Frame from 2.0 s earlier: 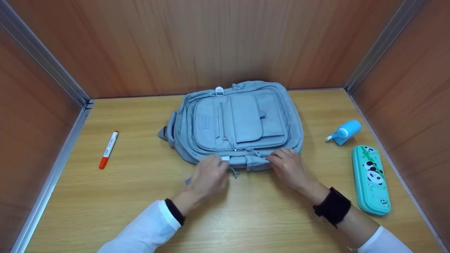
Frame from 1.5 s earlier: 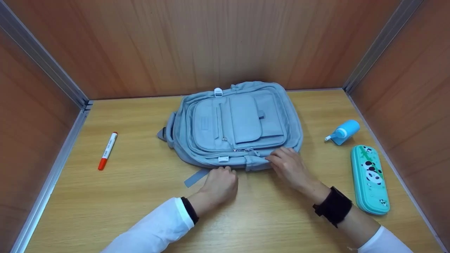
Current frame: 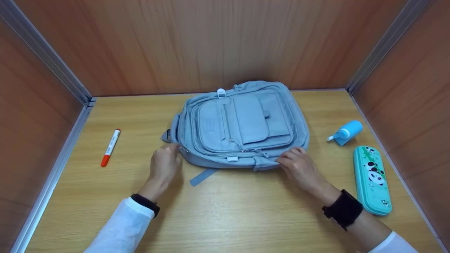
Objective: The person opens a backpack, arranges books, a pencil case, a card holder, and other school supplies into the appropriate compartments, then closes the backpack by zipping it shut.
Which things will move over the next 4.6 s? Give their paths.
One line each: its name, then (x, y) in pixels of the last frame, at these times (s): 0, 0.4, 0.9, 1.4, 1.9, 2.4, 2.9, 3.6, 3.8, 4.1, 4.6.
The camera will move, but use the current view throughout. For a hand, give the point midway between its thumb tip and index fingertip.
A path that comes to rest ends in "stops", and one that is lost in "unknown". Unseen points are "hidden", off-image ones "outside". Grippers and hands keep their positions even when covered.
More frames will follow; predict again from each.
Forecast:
light blue backpack: (241, 126) (243, 126) (243, 130) (242, 133) stops
left hand: (174, 150) (171, 151) (195, 181) (226, 197) (231, 195) (204, 175) (176, 155) (181, 179) (188, 185) (199, 189) (201, 182)
right hand: (275, 163) (280, 159) (289, 148) (286, 138) (249, 180) (249, 186) (253, 187) (267, 174) (271, 170) (274, 165) (243, 183)

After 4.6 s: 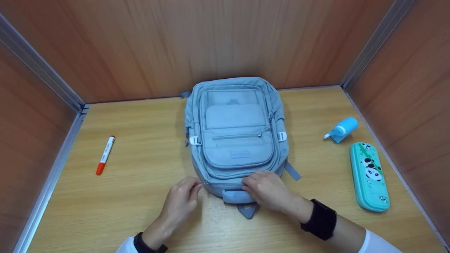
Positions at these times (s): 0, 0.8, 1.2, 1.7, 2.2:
left hand: (197, 186) (180, 149) (179, 142) (193, 150) unknown
right hand: (240, 186) (243, 188) (243, 190) (250, 186) unknown

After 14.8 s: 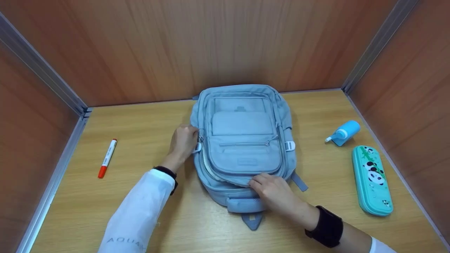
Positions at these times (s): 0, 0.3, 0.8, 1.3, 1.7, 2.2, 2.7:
left hand: (194, 131) (191, 125) (220, 152) (225, 159) (221, 148) (220, 140) (219, 135)
right hand: (251, 185) (252, 184) (249, 175) (253, 164) (308, 152) (361, 170) (370, 177)

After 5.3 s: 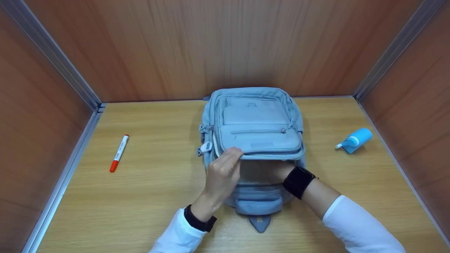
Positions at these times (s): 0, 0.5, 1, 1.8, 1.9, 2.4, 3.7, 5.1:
blue crank pencil sharpener: (356, 140) (356, 140) (354, 140) (351, 139) (352, 138) (323, 152) hidden hidden
left hand: (237, 155) (236, 160) (236, 166) (236, 164) (235, 161) (235, 144) (236, 158) (212, 144)
right hand: (255, 157) (277, 155) (336, 132) (341, 139) (339, 137) (312, 151) (256, 154) (271, 183)

